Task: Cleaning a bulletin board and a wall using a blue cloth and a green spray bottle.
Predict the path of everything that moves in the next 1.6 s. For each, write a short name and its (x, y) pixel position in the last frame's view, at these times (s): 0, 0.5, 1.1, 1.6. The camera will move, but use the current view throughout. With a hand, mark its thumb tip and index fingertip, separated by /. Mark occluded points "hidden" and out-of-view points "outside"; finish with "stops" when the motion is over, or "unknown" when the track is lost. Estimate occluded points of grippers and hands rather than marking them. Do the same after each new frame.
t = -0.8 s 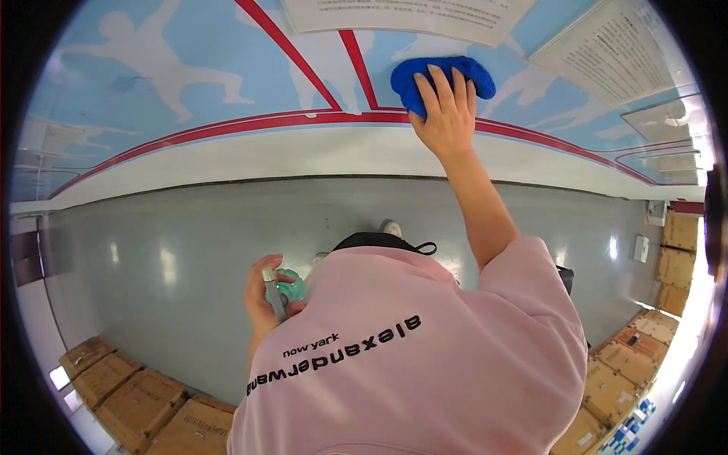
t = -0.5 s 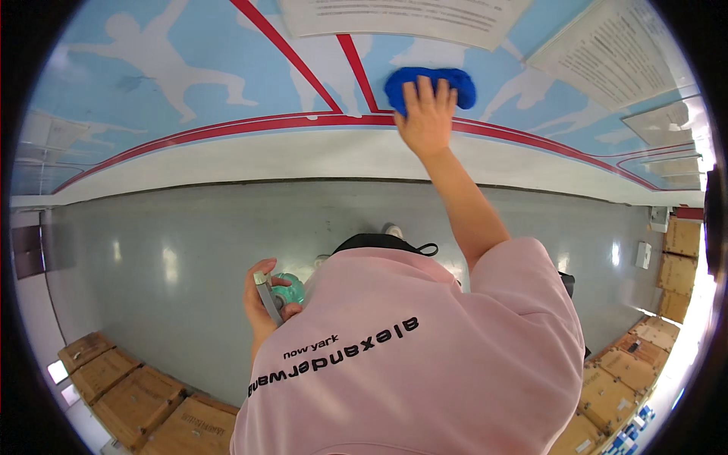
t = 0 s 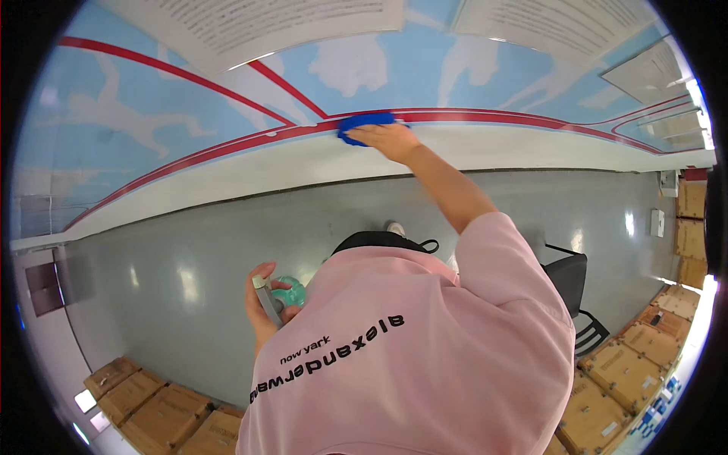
blue cloth: (365, 126) (596, 139) (597, 103) hidden
green spray bottle: (281, 297) (315, 294) (334, 292) (311, 295)
left hand: (301, 302)/(271, 266) (334, 301)/(309, 261) (347, 299)/(327, 253) (316, 290)/(300, 258)
right hand: (376, 141)/(349, 133) (595, 140)/(614, 136) (591, 95)/(617, 101) unknown

